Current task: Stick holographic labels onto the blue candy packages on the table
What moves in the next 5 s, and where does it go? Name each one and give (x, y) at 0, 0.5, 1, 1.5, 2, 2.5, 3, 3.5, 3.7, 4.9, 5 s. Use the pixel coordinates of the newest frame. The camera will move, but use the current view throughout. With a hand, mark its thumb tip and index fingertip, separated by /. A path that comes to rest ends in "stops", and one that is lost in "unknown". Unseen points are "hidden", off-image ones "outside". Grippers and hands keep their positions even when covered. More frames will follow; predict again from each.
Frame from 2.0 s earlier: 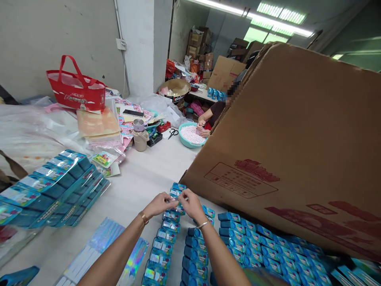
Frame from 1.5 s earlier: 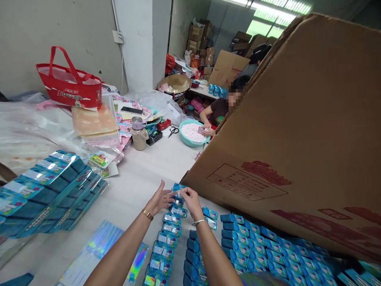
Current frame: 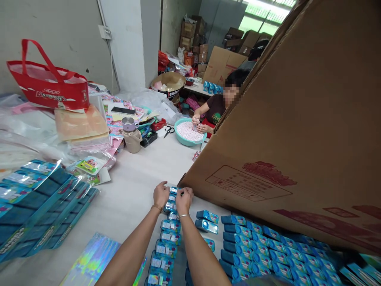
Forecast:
holographic label sheet: (262, 281) (262, 281) (262, 281) (262, 281) (262, 281) (262, 281) (262, 281) (262, 281) (262, 281) outside outside
blue candy package: (207, 216) (207, 216) (207, 216) (207, 216) (207, 216) (207, 216) (206, 222) (207, 230) (211, 232) outside outside
blue candy package: (207, 226) (207, 226) (207, 226) (207, 226) (207, 226) (212, 232) (205, 229) (207, 239) (210, 246) outside outside
left hand: (168, 188)/(168, 182) (171, 187)/(168, 185) (149, 221)/(145, 215) (158, 242)/(151, 228) (135, 256)/(137, 245) outside (203, 258)/(191, 237) (212, 256)/(201, 235) (204, 264)/(194, 244) outside outside
right hand: (180, 190)/(178, 194) (182, 192)/(182, 189) (212, 212)/(211, 207) (186, 217)/(185, 208) (188, 237)/(185, 227) (191, 245)/(192, 237) (199, 219)/(203, 216) (202, 229)/(204, 225) (209, 230)/(210, 220) outside outside

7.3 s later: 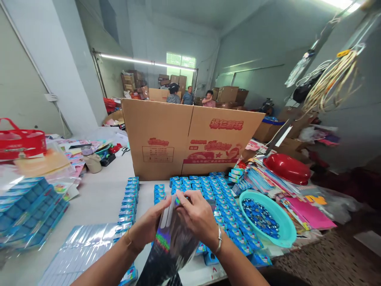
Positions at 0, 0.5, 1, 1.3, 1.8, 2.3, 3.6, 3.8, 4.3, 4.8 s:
holographic label sheet: (173, 242) (181, 248) (179, 251) (182, 250) (184, 246) (184, 243) (184, 238) (187, 240) (192, 238) (198, 223)
left hand: (175, 196)/(184, 200) (173, 195)/(185, 195) (169, 199)/(184, 199) (169, 199)/(184, 199) (170, 195)/(186, 198) (168, 193)/(184, 195) (172, 191)/(186, 189) (178, 195)/(189, 191) (182, 191)/(193, 192) unknown
right hand: (180, 208)/(176, 191) (181, 214)/(172, 199) (185, 214)/(177, 201) (187, 214)/(181, 200) (189, 214)/(184, 204) (190, 209)/(185, 201) (187, 216)/(180, 198) (190, 208)/(186, 191) (196, 208)/(188, 199) (199, 210)/(199, 206)

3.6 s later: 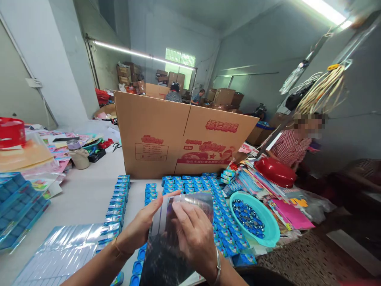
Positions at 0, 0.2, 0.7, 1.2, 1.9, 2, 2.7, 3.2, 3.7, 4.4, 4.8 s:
holographic label sheet: (174, 242) (176, 245) (181, 242) (187, 225) (207, 232) stops
small holographic label: hidden hidden hidden hidden (229, 213) (222, 213) (154, 227) (145, 219) (146, 221) (146, 223) (146, 225)
left hand: (164, 194)/(178, 192) (170, 199)/(182, 194) (174, 194)/(185, 194) unknown
right hand: (178, 221)/(172, 202) (182, 213)/(178, 194) (187, 212)/(180, 203) (191, 214)/(191, 209) (230, 211)/(230, 217) (224, 211)/(224, 217) (156, 222)/(159, 230) (150, 214)/(150, 219) (151, 214)/(151, 218) (152, 216)/(156, 214) (153, 216)/(154, 215)

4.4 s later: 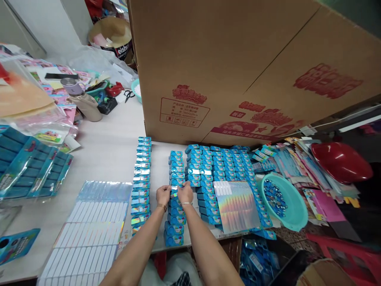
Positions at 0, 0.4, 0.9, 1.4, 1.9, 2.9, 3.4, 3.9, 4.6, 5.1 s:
small holographic label: hidden hidden (174, 195) (174, 183) (174, 181) hidden hidden hidden hidden hidden
small holographic label: hidden hidden hidden hidden hidden (185, 189) (173, 179) (174, 175) (174, 176) (177, 174)
left hand: (171, 187)/(172, 187) (167, 186)/(166, 186) (167, 187)/(178, 195) (170, 179)/(171, 182) (170, 179)/(171, 182) (171, 183)/(185, 192) (169, 176)/(170, 178) (169, 173)/(171, 176) unknown
right hand: (180, 187)/(183, 185) (181, 188)/(182, 186) (178, 185)/(182, 188) (179, 180)/(180, 178) (179, 179)/(180, 177) (192, 173)/(189, 176) (177, 177)/(178, 171) (179, 173)/(177, 167) (179, 174)/(175, 169) (228, 181)/(228, 172)

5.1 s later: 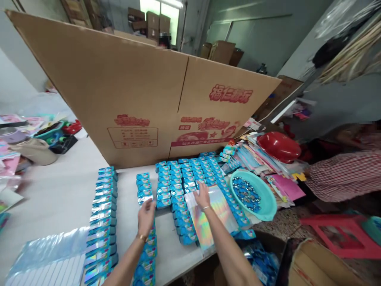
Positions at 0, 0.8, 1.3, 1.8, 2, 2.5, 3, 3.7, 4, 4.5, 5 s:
holographic label sheet: (211, 216) (213, 221) (206, 227) (202, 228) (202, 226) (203, 227) (205, 228) (220, 276) outside outside outside
left hand: (155, 202)/(154, 199) (203, 196)/(203, 196) (200, 196)/(198, 199) (198, 194)/(197, 199) (196, 193)/(196, 199) (198, 193)/(197, 198) (199, 193)/(198, 199) (221, 231)/(212, 247) (227, 267)/(223, 285) outside outside
right hand: (195, 192)/(193, 182) (206, 196)/(201, 190) (203, 200)/(197, 193) (203, 198)/(199, 192) (202, 197)/(198, 190) (205, 198)/(200, 192) (206, 199)/(201, 195) (222, 226)/(213, 217) (232, 262)/(220, 261) (252, 263)/(249, 263) (250, 241)/(240, 222)

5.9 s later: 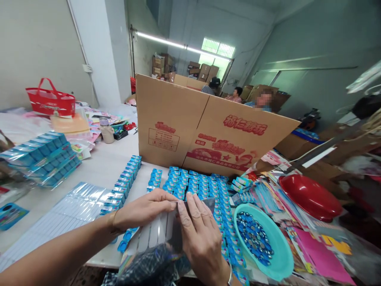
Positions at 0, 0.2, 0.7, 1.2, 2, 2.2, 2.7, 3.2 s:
holographic label sheet: (162, 242) (162, 243) (162, 244) (161, 247) (160, 247) (159, 246) (165, 239) (169, 239)
left hand: (179, 207)/(185, 220) (178, 210)/(184, 220) (178, 210)/(189, 214) (176, 213)/(187, 219) (180, 213)/(189, 221) (176, 208)/(184, 218) (178, 207)/(190, 210) (178, 207)/(186, 213)
right hand: (187, 221)/(179, 203) (188, 220)/(179, 207) (185, 218)/(180, 208) (191, 216)/(185, 200) (194, 220)/(185, 210) (196, 225)/(189, 219) (196, 211)/(195, 196) (199, 221)/(194, 213)

